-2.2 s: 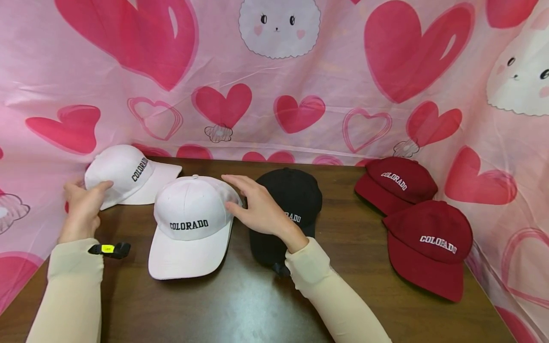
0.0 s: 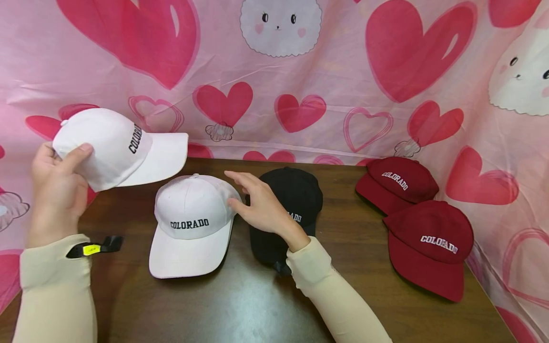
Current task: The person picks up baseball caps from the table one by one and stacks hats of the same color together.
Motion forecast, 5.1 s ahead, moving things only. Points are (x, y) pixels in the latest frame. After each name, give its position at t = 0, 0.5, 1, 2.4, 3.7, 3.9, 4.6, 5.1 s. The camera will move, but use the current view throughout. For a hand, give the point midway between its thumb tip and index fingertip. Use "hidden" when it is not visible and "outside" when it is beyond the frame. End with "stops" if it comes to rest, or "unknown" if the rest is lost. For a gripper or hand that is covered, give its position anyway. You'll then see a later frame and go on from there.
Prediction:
white Colorado baseball cap: (118, 150) (139, 156) (175, 180) (186, 216) stops
left hand: (77, 138) (91, 145) (127, 163) (149, 185) (160, 181) stops
right hand: (224, 188) (227, 184) (229, 178) (217, 188) (217, 198) (217, 200) (216, 206) (215, 209)

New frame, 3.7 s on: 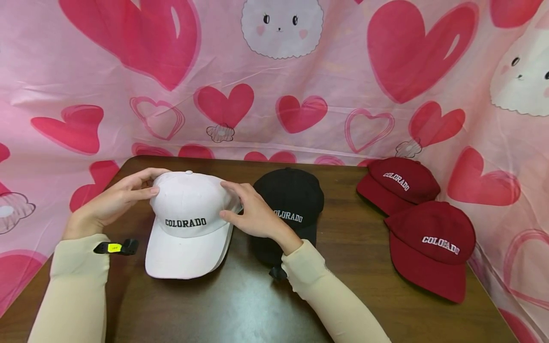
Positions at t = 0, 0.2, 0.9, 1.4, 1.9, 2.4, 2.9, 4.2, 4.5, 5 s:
left hand: (162, 183) (163, 183) (161, 183) (160, 184) (158, 185) (156, 186) (142, 173) (250, 181) (288, 186) (338, 196)
right hand: (219, 200) (219, 202) (218, 207) (217, 210) (216, 211) (215, 213) (226, 197) (418, 164) (462, 168) (480, 192)

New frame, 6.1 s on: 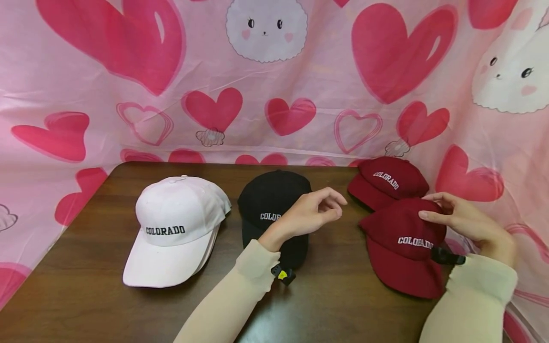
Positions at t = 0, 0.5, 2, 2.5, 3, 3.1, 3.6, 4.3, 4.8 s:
red Colorado baseball cap: (407, 244) (388, 238) (369, 235) (369, 229) (367, 226) (367, 226) (364, 223) stops
left hand: (346, 210) (352, 209) (356, 204) (350, 198) (344, 194) (345, 195) (347, 199) stops
right hand: (426, 208) (407, 201) (402, 200) (399, 197) (393, 196) (392, 197) (392, 199) (406, 184) (416, 169)

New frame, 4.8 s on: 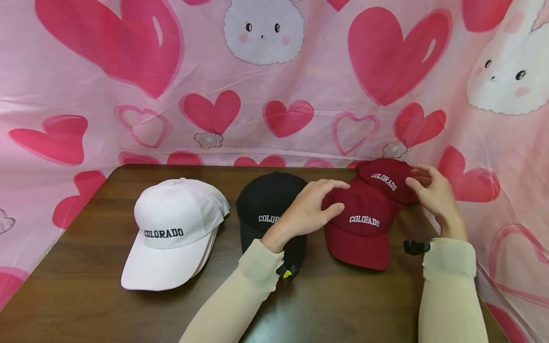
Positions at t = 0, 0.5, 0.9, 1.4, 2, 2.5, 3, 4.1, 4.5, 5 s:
red Colorado baseball cap: (386, 179) (386, 179) (387, 179) (385, 180) (393, 169) (415, 144) (406, 153) (364, 208) (363, 219) (371, 228)
left hand: (347, 198) (352, 206) (352, 206) (351, 205) (348, 202) (345, 196) (334, 179) (338, 176) (344, 189) (348, 198)
right hand: (413, 170) (416, 168) (409, 177) (407, 178) (419, 156) (452, 137) (448, 147) (396, 183) (394, 191) (398, 192)

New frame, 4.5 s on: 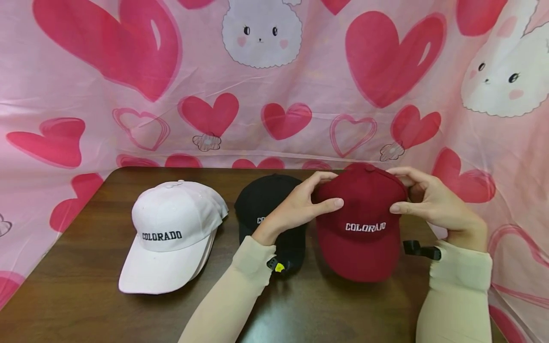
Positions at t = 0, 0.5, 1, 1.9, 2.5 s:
red Colorado baseball cap: (360, 221) (366, 228) (366, 231) (362, 225) hidden
left hand: (341, 191) (346, 200) (347, 201) (347, 205) unknown

